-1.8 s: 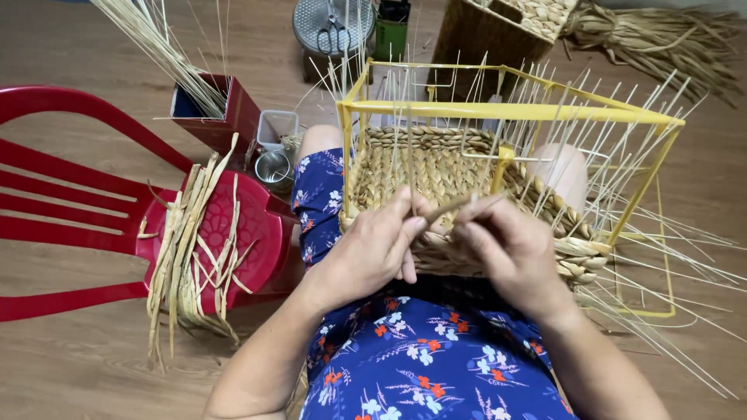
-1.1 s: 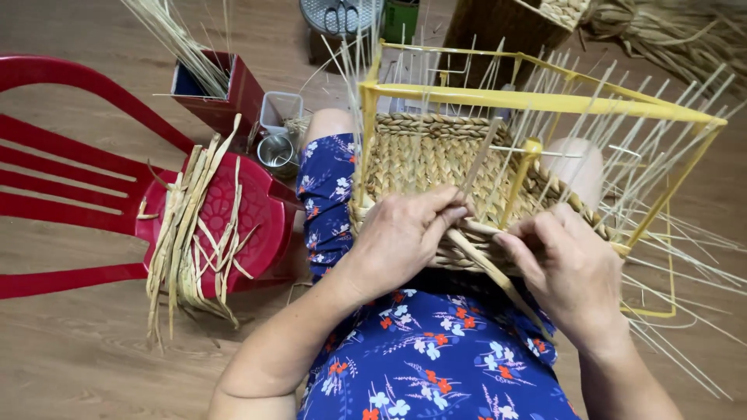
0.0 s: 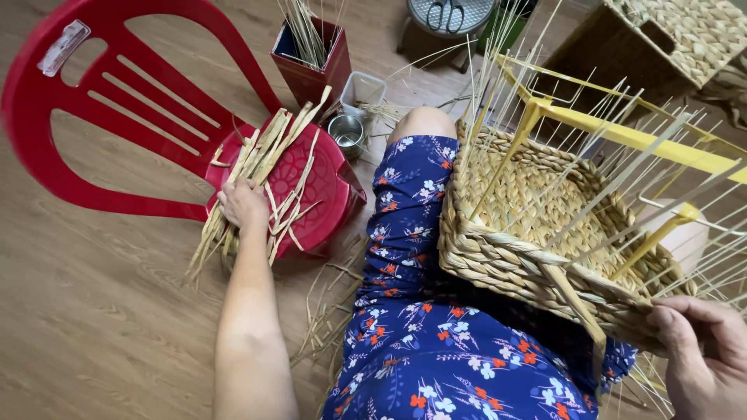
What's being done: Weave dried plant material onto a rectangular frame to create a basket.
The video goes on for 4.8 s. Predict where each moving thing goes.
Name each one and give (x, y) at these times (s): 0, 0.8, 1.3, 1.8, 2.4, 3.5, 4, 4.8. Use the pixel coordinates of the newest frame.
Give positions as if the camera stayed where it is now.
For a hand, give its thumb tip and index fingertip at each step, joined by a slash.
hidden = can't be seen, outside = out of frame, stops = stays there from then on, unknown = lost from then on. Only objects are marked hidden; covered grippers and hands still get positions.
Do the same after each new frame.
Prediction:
woven basket with yellow frame: (572, 222) (575, 224) (575, 224) (604, 231) (578, 230) (590, 230) (593, 226) (579, 223)
dried water hyacinth strand: (580, 306) (580, 306) (580, 306) (580, 306) (562, 333) hidden (697, 355) (626, 353)
long dried water hyacinth strand: (251, 175) (522, 257) (694, 373) (692, 318) (731, 347) (622, 311) (639, 311) (665, 312)
left hand: (258, 189)/(251, 184) (393, 275)/(396, 267) (490, 309)/(503, 296) (551, 276)/(571, 263) (545, 288)/(558, 276) (572, 286)/(585, 266) (569, 287)/(580, 272) (586, 271)/(591, 260)
right hand: (667, 314)/(668, 308) (628, 344)/(642, 283) outside unknown

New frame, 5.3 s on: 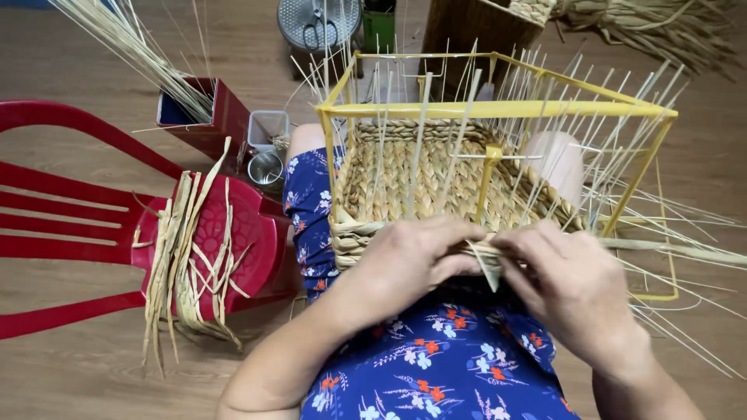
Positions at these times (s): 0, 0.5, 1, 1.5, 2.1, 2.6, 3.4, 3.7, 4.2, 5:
dried water hyacinth strand: hidden hidden hidden (496, 253) (516, 272) (516, 272) (516, 272) (540, 287) (609, 252) (571, 296)
long dried water hyacinth strand: (642, 246) (523, 193) (517, 182) (532, 204) (467, 182) (534, 188) (577, 250) (584, 255) (549, 268) (623, 264)
left hand: (474, 257)/(475, 220) (468, 264)/(457, 250) (462, 229)/(463, 222) (451, 228)/(464, 213) (345, 214)/(342, 192) (357, 214)/(357, 203) (379, 225)/(381, 214) (461, 267)/(495, 239) (483, 250)/(492, 239) (496, 239)/(492, 230)
right hand: (499, 262)/(502, 241) (462, 228)/(468, 212) (492, 213)/(495, 188) (544, 228)/(542, 206) (587, 252)/(568, 237) (643, 282)/(631, 268) (720, 279)/(680, 278) (557, 299)/(568, 265) (568, 287)/(569, 270) (535, 280)/(528, 266)

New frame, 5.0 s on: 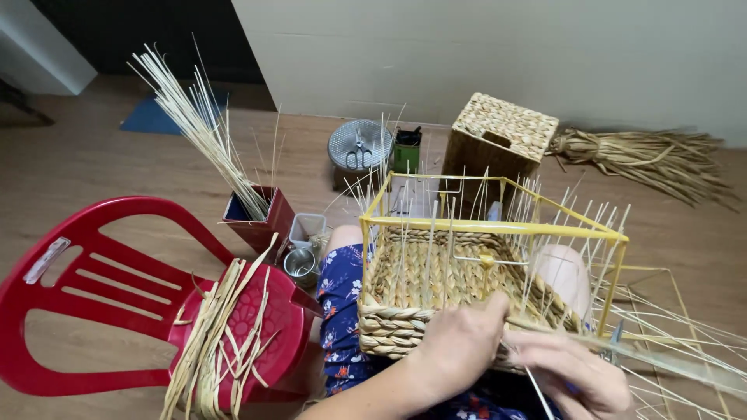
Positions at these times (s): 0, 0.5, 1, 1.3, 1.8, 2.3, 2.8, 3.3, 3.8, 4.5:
woven basket with yellow frame: (479, 268) (475, 276) (475, 286) (473, 277) (468, 270) (463, 272) (464, 270) (462, 269) (458, 276) (456, 273)
dried water hyacinth strand: (549, 355) (538, 377) hidden hidden hidden (545, 349) (555, 340) (536, 334) (596, 334) (623, 307)
long dried water hyacinth strand: (607, 346) (579, 348) (550, 326) (542, 320) (573, 345) (581, 330) (558, 332) (574, 328) (563, 336) (548, 346)
left hand: (499, 323)/(495, 314) (504, 331)/(512, 322) (523, 339)/(514, 334) (507, 335)/(503, 322) (497, 330)/(500, 319) (495, 318)/(497, 310) (511, 320)/(522, 306) (496, 327)/(498, 288) (510, 331)/(508, 319) (532, 327)/(536, 311)
right hand: (535, 361)/(527, 346) (557, 356)/(566, 340) (569, 366)/(562, 339) (533, 342)/(533, 312) (530, 310)/(530, 291) (609, 329)/(597, 331) (570, 349)/(578, 320) (567, 386)/(574, 359) (542, 336)/(540, 312) (584, 339)/(597, 319)

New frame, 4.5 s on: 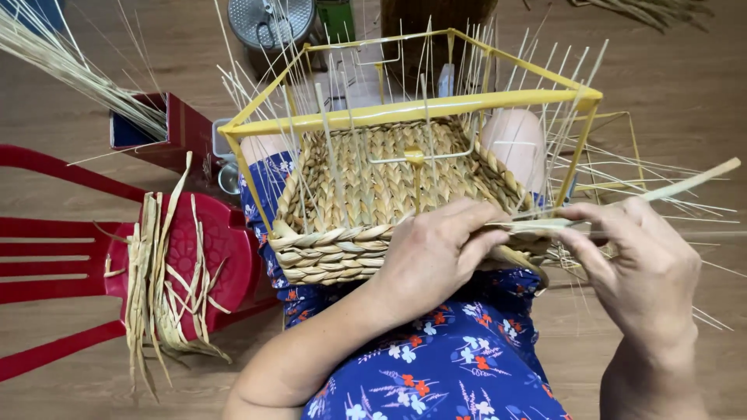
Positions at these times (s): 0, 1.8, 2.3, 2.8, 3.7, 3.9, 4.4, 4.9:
woven basket with yellow frame: (409, 181) hidden (404, 159) (385, 178) (416, 165) stops
dried water hyacinth strand: (619, 207) hidden hidden (527, 225) (624, 213) (663, 200) (661, 197) (637, 202)
long dried water hyacinth strand: (519, 259) hidden hidden hidden (528, 245) (517, 220) (529, 223) (540, 227)
pale dried water hyacinth strand: hidden (135, 272) (74, 229) (409, 283) (538, 229) (529, 226) (501, 225) (486, 256)
left hand: (501, 238)/(505, 218) (139, 274)/(134, 275) (103, 263)/(125, 254) (338, 335)/(357, 339) (489, 222)/(493, 195) (484, 227)/(489, 212) (477, 246)/(484, 234) (484, 213)/(488, 199)

